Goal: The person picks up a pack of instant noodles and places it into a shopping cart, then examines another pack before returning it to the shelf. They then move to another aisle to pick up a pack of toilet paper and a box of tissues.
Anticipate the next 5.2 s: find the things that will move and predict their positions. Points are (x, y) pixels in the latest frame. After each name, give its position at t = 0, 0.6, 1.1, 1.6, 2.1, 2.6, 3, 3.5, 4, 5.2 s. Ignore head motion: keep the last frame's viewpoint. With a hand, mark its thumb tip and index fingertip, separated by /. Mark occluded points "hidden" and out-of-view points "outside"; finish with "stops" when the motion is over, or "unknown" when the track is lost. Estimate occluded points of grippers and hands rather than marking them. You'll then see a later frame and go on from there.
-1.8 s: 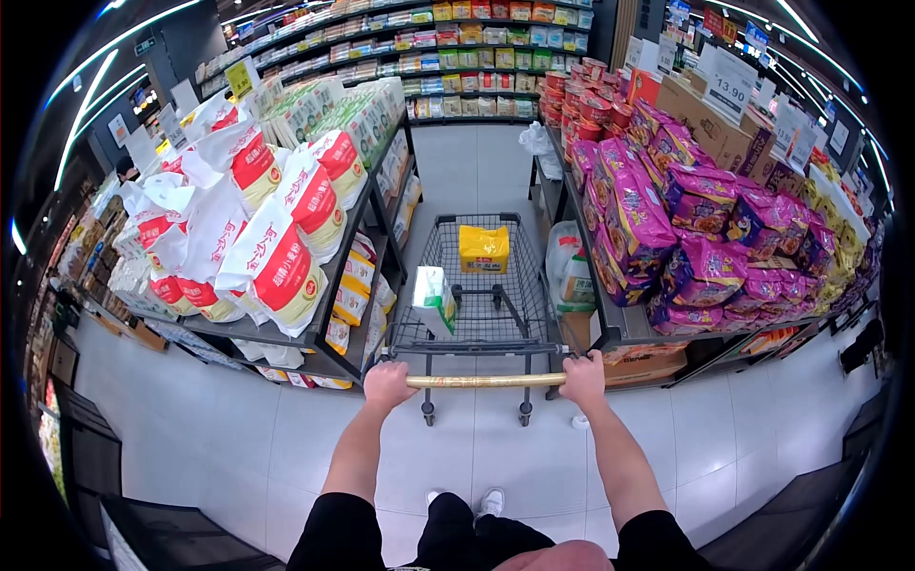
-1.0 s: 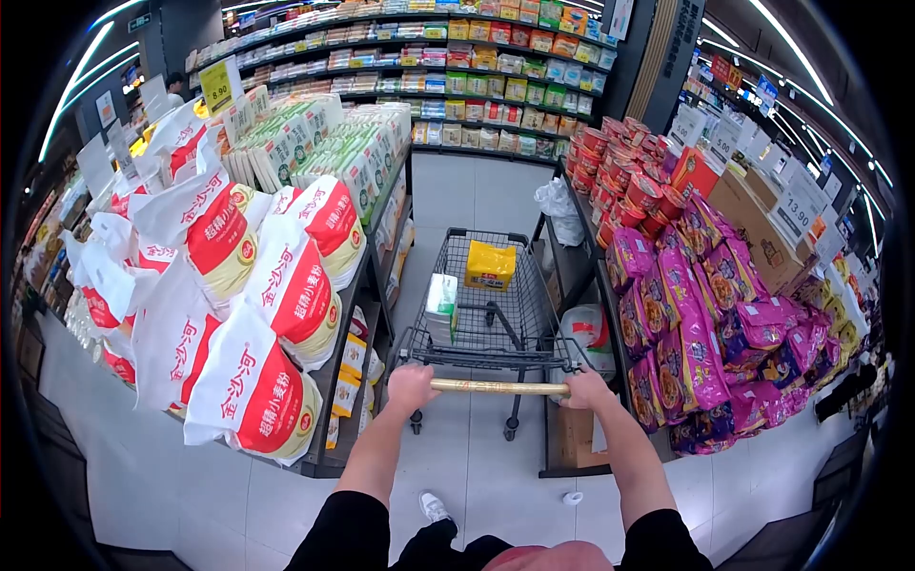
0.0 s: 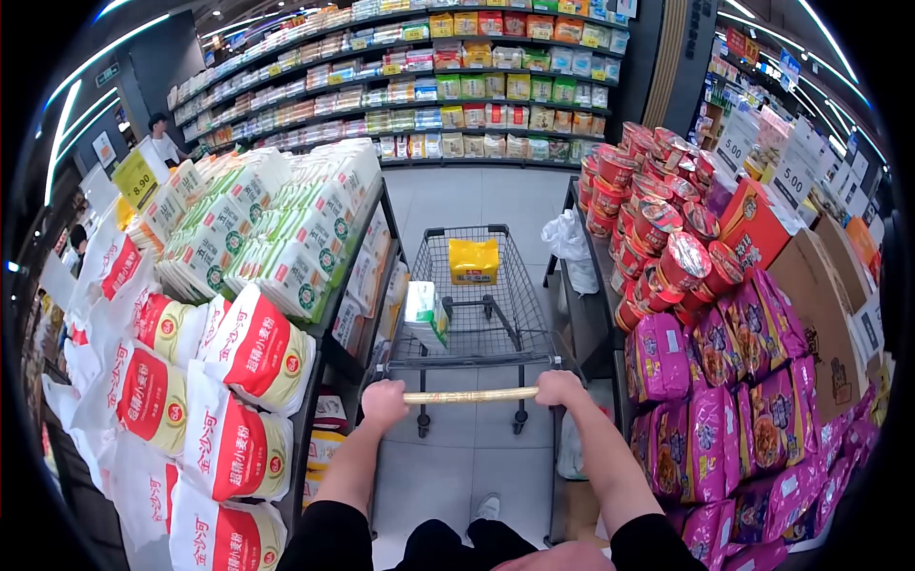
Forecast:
metal shopping cart with gold handle: (469, 310) (468, 240) (472, 196) (482, 169) (493, 143) (503, 131) (515, 124) (547, 122) (580, 126) (641, 132)
white and green toilet paper pack: (425, 314) (432, 239) (440, 194) (454, 165) (469, 140) (484, 125) (501, 117) (535, 115) (569, 116) (635, 123)
left hand: (406, 400)/(400, 396) (408, 308)/(404, 304) (411, 249)/(409, 246) (426, 208)/(423, 206) (439, 175)/(436, 172) (449, 149)/(445, 146) (467, 138)/(465, 135) (500, 126)/(498, 124) (532, 124)/(530, 122) (604, 124)/(604, 122)
right hand: (544, 397)/(541, 393) (530, 314)/(527, 313) (517, 263)/(515, 265) (519, 225)/(519, 228) (518, 190)/(518, 193) (504, 171)/(508, 174) (511, 159)/(516, 163) (534, 153)/(537, 157) (559, 149)/(562, 152) (621, 146)/(623, 149)

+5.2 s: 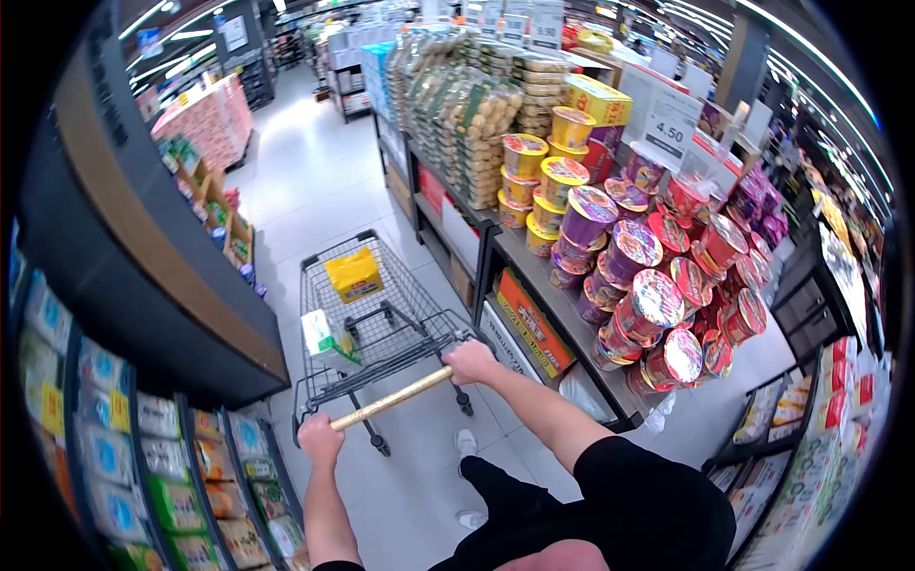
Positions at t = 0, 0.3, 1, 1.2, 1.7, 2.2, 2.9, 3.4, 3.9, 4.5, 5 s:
metal shopping cart with gold handle: (369, 321) (366, 278) (335, 214) (325, 198) (313, 172) (314, 149) (306, 131) (298, 121) (304, 111) (314, 99) (320, 94)
white and green toilet paper pack: (326, 337) (323, 290) (302, 222) (294, 208) (289, 180) (293, 157) (289, 138) (283, 127) (290, 115) (301, 102) (308, 95)
left hand: (334, 426)/(330, 428) (312, 376)/(308, 377) (286, 287)/(283, 286) (283, 265)/(279, 264) (278, 229)/(274, 227) (283, 196)/(280, 195) (284, 166)/(281, 165) (280, 147)/(279, 146) (289, 133)/(287, 133) (295, 119)/(293, 119) (295, 113)/(293, 112)
right hand: (459, 374)/(458, 369) (426, 330)/(428, 324) (372, 232)/(376, 232) (363, 218)/(368, 219) (351, 186)/(356, 192) (346, 161)/(351, 166) (338, 136)/(341, 140) (328, 124)/(333, 127) (332, 112)/(335, 115) (335, 105)/(337, 109) (331, 102)/(333, 106)

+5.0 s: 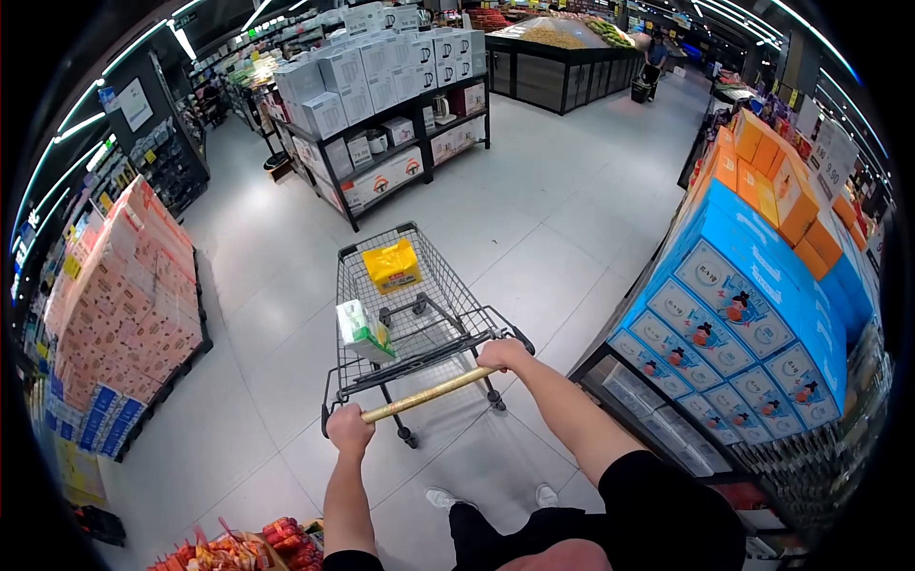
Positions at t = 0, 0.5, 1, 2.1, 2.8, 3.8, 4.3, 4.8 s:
metal shopping cart with gold handle: (405, 314) (399, 275) (434, 221) (449, 160) (440, 160) (368, 226) (341, 248) (338, 262)
white and green toilet paper pack: (362, 330) (366, 280) (401, 228) (430, 161) (432, 154) (368, 216) (346, 246) (383, 294)
left hand: (364, 415)/(358, 418) (350, 352)/(345, 353) (378, 292)/(372, 292) (390, 196)/(386, 193) (392, 179)/(389, 175) (309, 255)/(305, 252) (276, 306)/(276, 303) (267, 323)/(270, 316)
right hand: (488, 362)/(497, 370) (478, 346)/(483, 357) (497, 293)/(500, 299) (470, 208)/(472, 217) (436, 207)/(437, 218) (357, 317)/(360, 328) (371, 315)/(375, 320) (391, 294)/(396, 297)

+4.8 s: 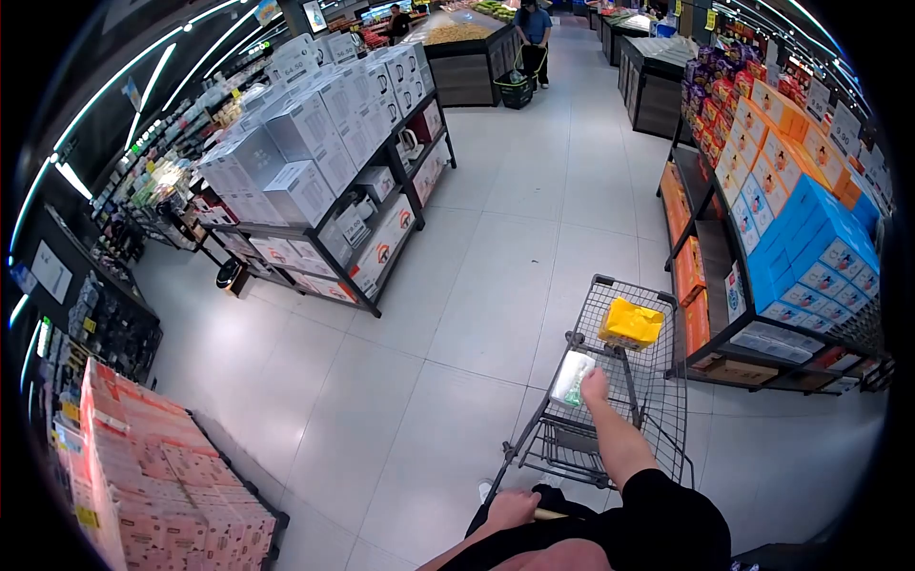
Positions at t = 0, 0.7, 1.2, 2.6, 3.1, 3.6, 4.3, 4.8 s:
metal shopping cart with gold handle: (610, 393) (629, 397) (576, 471) hidden hidden hidden hidden hidden
white and green toilet paper pack: (573, 380) (601, 384) (532, 422) (179, 412) (153, 396) (138, 391) (130, 388) (128, 376)
left hand: (531, 513)/(529, 504) (541, 502)/(539, 502) (452, 495)/(446, 476) (220, 472)/(223, 454) (189, 446)/(193, 432) (164, 433)/(168, 420) (136, 411)/(138, 401) (124, 395)/(127, 386)
right hand: (586, 375)/(591, 374) (621, 367)/(623, 366) (519, 351)/(516, 320) (137, 358)/(131, 357) (114, 358)/(111, 359) (112, 372)/(109, 372) (128, 363)/(127, 366) (124, 361)/(127, 362)

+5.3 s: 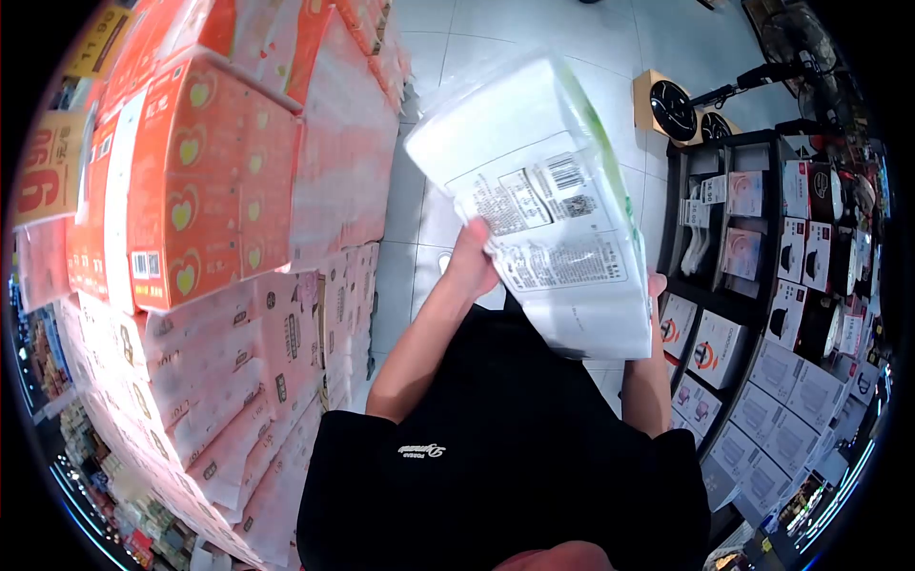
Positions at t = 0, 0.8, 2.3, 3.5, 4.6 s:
white and green toilet paper pack: (540, 214) (596, 52) hidden hidden outside
left hand: (469, 222)/(515, 183) (635, 100)/(607, 67) outside outside outside
right hand: (652, 266)/(603, 228) (696, 102)/(663, 81) unknown

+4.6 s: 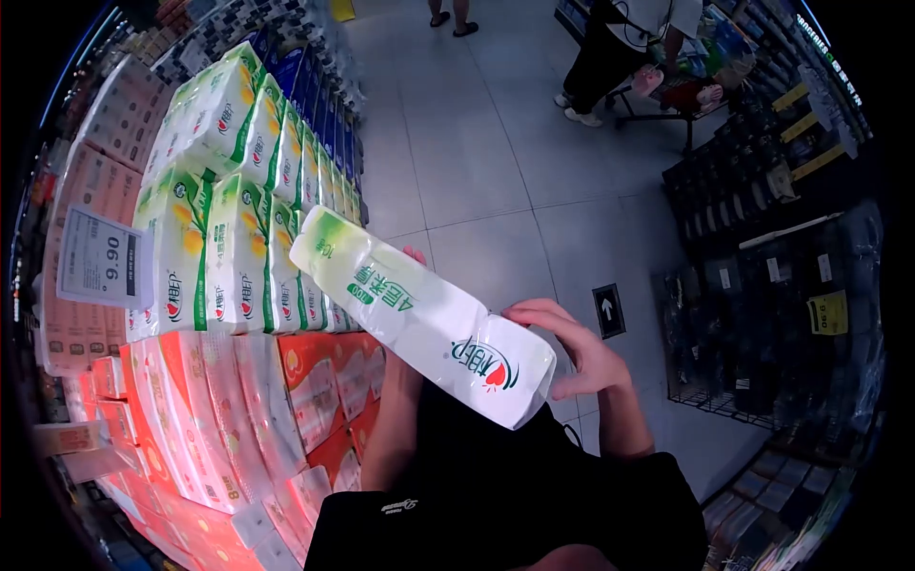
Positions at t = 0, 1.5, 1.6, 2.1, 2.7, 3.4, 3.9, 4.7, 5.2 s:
white and green toilet paper pack: (422, 314) (392, 262) (394, 256) (289, 217) (176, 238) stops
left hand: (380, 285)/(400, 256) (336, 250)/(368, 226) (329, 249)/(367, 225) (242, 273)/(279, 240) (246, 319)/(258, 286) (229, 304)/(230, 282) (298, 345)/(305, 327) (481, 537)/(479, 529) outside/(490, 568)
right hand: (556, 420)/(512, 318) (455, 340)/(452, 273) (459, 329)/(454, 273) (364, 291)/(352, 255) (204, 319)/(205, 254) (201, 252)/(210, 211) (290, 292)/(289, 280) (456, 393)/(460, 397) (398, 534)/(400, 535)

